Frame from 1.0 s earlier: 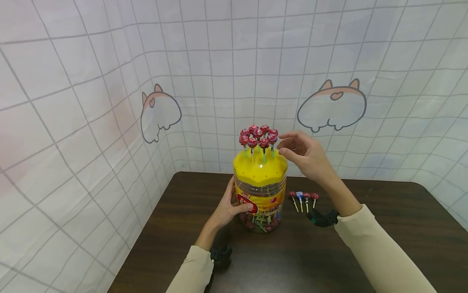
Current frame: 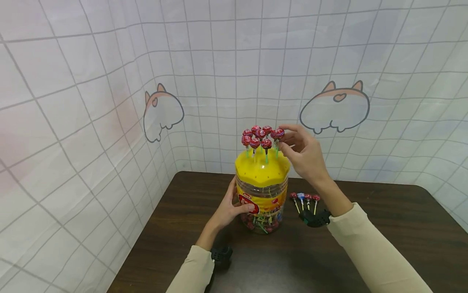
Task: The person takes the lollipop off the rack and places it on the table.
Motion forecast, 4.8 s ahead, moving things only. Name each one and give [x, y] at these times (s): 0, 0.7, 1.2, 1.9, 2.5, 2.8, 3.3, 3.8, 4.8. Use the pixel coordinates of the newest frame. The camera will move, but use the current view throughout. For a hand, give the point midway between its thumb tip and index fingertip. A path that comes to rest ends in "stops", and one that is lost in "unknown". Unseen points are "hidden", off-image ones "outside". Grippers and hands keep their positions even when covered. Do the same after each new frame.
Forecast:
red lollipop with green stick: [279, 136] [299, 146] [317, 159] [330, 178] [328, 192] [327, 195] [324, 199] stops
right hand: [276, 137] [295, 146] [312, 158] [323, 176] [323, 187] [322, 191] [319, 195] stops

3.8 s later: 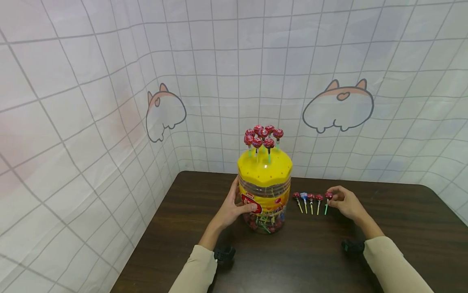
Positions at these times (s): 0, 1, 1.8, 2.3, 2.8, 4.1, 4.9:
red lollipop with green stick: [278, 136] [278, 136] [278, 136] [278, 136] [278, 136] [319, 163] [332, 190]
right hand: [322, 195] [321, 198] [320, 178] [289, 146] [276, 135] [314, 160] [326, 187]

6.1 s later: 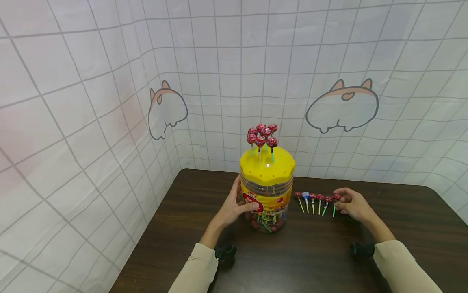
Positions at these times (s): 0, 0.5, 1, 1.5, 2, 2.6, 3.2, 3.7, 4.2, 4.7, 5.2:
red lollipop with green stick: [272, 144] [272, 144] [272, 144] [272, 144] [272, 144] [272, 144] [272, 144] [271, 144] [291, 138] [313, 166] [310, 188]
right hand: [330, 196] [329, 198] [327, 199] [326, 199] [327, 198] [312, 159] [273, 144] [269, 142] [288, 138] [307, 164] [304, 185]

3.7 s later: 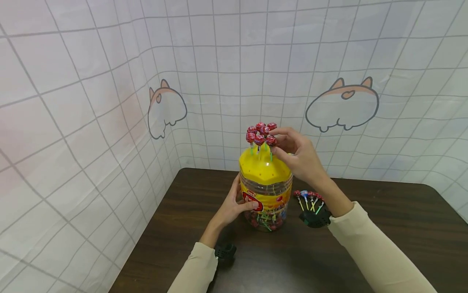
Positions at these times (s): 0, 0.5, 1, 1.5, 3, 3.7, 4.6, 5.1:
red lollipop with green stick: [271, 143] [291, 137] [313, 165] [309, 187] [300, 206] [299, 207] stops
right hand: [268, 142] [288, 137] [307, 163] [304, 184] [296, 203] [295, 204] [299, 179] [280, 133]

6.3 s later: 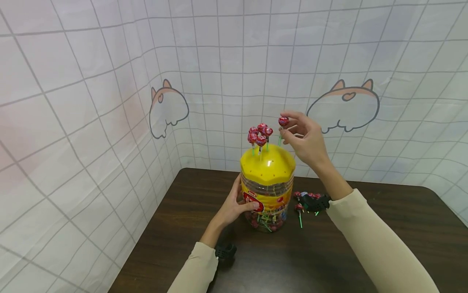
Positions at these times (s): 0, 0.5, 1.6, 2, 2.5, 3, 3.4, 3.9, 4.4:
red lollipop with green stick: [283, 124] [296, 135] [315, 189] [316, 194] [312, 205] [310, 211] [310, 212] stops
right hand: [278, 124] [290, 135] [308, 185] [308, 190] [306, 201] [303, 207] [302, 208] stops

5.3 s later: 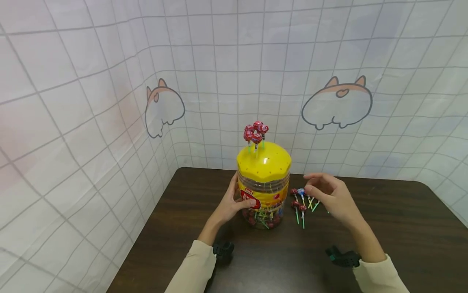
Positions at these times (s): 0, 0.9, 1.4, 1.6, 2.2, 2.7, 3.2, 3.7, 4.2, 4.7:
red lollipop with green stick: [263, 130] [263, 130] [262, 129] [266, 124] [281, 129] [298, 141] [310, 156] [318, 174] [318, 189] [312, 199]
right hand: [301, 182] [264, 133] [261, 129] [264, 125] [278, 129] [294, 140] [304, 155] [312, 172] [312, 187] [308, 197]

